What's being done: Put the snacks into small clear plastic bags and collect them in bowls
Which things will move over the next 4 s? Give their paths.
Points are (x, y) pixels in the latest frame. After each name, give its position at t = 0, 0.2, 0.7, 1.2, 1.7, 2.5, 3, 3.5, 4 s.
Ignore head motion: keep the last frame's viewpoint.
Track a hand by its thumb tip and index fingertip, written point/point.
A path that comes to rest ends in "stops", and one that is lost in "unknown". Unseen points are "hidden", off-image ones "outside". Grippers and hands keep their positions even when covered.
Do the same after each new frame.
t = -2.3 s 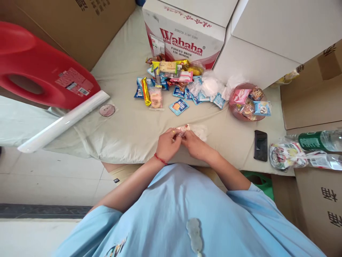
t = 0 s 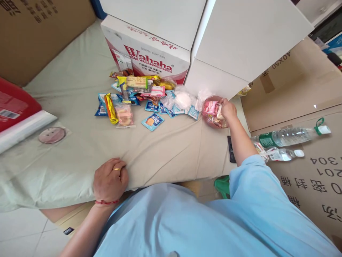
thin clear plastic bag: hidden hidden (177, 102) (154, 136) (156, 160) (147, 162) (150, 172) (142, 171) (150, 164)
left hand: (123, 168)/(127, 165) (123, 168)/(127, 165) (123, 170)/(128, 166) (123, 168)/(125, 167) (151, 153)/(150, 155) (155, 161)/(150, 157) (140, 163)/(140, 167) (103, 156)/(105, 162) (116, 140)/(117, 145)
right hand: (221, 104)/(220, 104) (226, 105)/(223, 104) (184, 102)/(178, 99) (163, 127)/(171, 130) (170, 153)/(172, 152) (159, 156)/(161, 158) (173, 154)/(177, 154) (185, 151)/(189, 152) (191, 149)/(191, 148)

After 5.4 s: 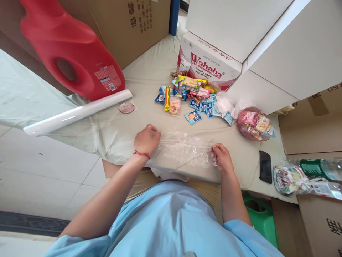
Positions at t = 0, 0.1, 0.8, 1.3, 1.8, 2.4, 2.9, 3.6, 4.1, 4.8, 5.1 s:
pink snack packet: (201, 93) (201, 93) (201, 93) (201, 93) (204, 108) (190, 141) stops
yellow and black snack bar: (180, 86) (180, 86) (180, 86) (180, 86) (180, 86) (180, 86) (176, 86) (184, 140) (193, 145) stops
left hand: (161, 131)/(158, 133) (160, 134)/(158, 132) (174, 138)/(174, 134) (175, 143)/(176, 130) (177, 146)/(175, 130) (173, 141)/(175, 130) (174, 142)/(176, 130) (174, 142)/(175, 130) (166, 143)/(172, 134) (170, 148)/(174, 146) (163, 132)/(169, 126)
right hand: (212, 146)/(214, 148) (210, 147)/(213, 150) (215, 152)/(215, 155) (210, 102)/(207, 97) (210, 116)/(207, 113) (190, 124)/(190, 128) (182, 88)/(184, 85) (184, 151)/(185, 136) (196, 155)/(196, 145) (201, 169)/(197, 169) (205, 166)/(201, 165)

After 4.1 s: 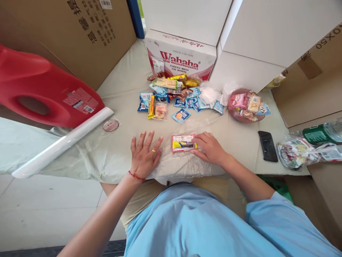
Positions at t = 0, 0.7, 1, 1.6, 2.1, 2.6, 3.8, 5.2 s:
thin clear plastic bag: (183, 152) (183, 152) (183, 152) (184, 145) (182, 141) (184, 140) (187, 140) (172, 141)
pink snack packet: (184, 140) (184, 140) (184, 140) (184, 140) (184, 139) (184, 139) (183, 139) (171, 140)
yellow and black snack bar: (183, 146) (183, 146) (183, 146) (184, 145) (184, 144) (184, 144) (181, 145) (170, 147)
left hand: (159, 150)/(162, 139) (163, 153)/(167, 150) (152, 139)/(158, 132) (167, 157)/(177, 157) (157, 141)/(156, 143) (172, 156)/(182, 148) (173, 141)/(175, 142) (158, 163)/(165, 159)
right hand: (190, 154)/(188, 143) (199, 167)/(196, 167) (201, 162)/(198, 163) (199, 148)/(198, 151) (202, 135)/(201, 137) (185, 126)/(185, 117) (184, 152)/(176, 151) (164, 153)/(172, 143)

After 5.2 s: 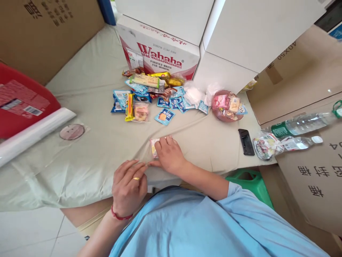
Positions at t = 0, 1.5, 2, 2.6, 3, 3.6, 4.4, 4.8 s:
thin clear plastic bag: (157, 146) hidden hidden (223, 96) stops
pink snack packet: (156, 145) hidden hidden (223, 96) stops
thin clear plastic bag: hidden hidden (208, 97) (170, 153) (173, 156) (159, 158) (146, 156) (176, 148)
left hand: (142, 173)/(151, 168) (138, 164)/(145, 158) (138, 163)/(145, 157) (167, 147)/(169, 144) (162, 147)/(157, 150) (157, 146)/(157, 153) (128, 146)/(137, 152) (173, 133)/(166, 132)
right hand: (148, 160)/(157, 147) (226, 87)/(227, 89) (212, 89)/(210, 88) (179, 148)/(180, 148) (191, 141)/(191, 142) (172, 155)/(171, 155) (189, 139)/(189, 139) (195, 165)/(190, 165)

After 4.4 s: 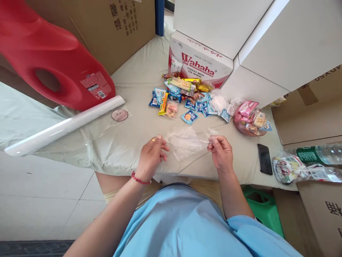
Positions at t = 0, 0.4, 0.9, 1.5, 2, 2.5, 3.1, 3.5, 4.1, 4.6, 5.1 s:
thin clear plastic bag: (187, 143) (203, 145) (205, 144) (183, 141) (189, 150) stops
clear packet of orange-pink biscuits: (172, 109) (172, 109) (172, 109) (172, 109) (172, 109) (172, 109) (185, 138) (189, 141) (189, 146) stops
long yellow snack bar: (164, 104) (164, 104) (164, 104) (164, 104) (164, 104) (164, 104) (164, 104) (164, 104) (165, 111) (194, 125) (187, 144)
left hand: (163, 134)/(165, 142) (200, 132)/(192, 130) (201, 140)/(193, 142) (168, 148)/(170, 146) (175, 158)/(175, 141) (177, 157)/(171, 137) (174, 153)/(170, 136) (174, 152)/(170, 135) (171, 148)/(170, 135) (171, 148)/(170, 135) (169, 148)/(168, 133)
right hand: (214, 141)/(213, 141) (216, 165)/(209, 165) (209, 138)/(209, 133) (203, 141)/(203, 140) (223, 133)/(222, 131) (174, 105)/(175, 107) (184, 136)/(184, 133) (192, 147)/(188, 139) (170, 109)/(165, 109) (196, 131)/(191, 120) (191, 149)/(186, 140)

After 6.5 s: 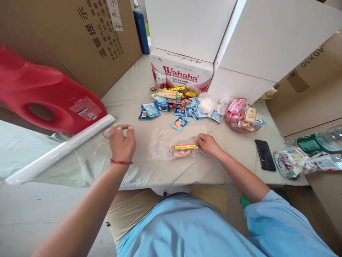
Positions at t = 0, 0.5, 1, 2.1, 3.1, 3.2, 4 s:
thin clear plastic bag: (176, 146) (185, 147) (183, 145) (187, 151) (191, 146) (191, 146) (174, 147)
clear packet of orange-pink biscuits: (182, 152) (191, 152) (189, 152) (179, 154) (185, 150) (185, 150) (174, 150)
long yellow snack bar: (185, 147) (190, 147) (187, 147) (180, 149) (183, 147) (183, 147) (173, 146)
left hand: (130, 126)/(130, 127) (186, 152)/(189, 144) (183, 153)/(186, 145) (161, 135)/(154, 132) (186, 162)/(190, 152) (185, 162)/(190, 151) (164, 162)/(169, 149)
right hand: (196, 139)/(197, 144) (197, 142)/(198, 147) (181, 135)/(181, 124) (182, 160)/(174, 156) (204, 143)/(204, 138) (201, 143)/(202, 139) (170, 156)/(176, 142)

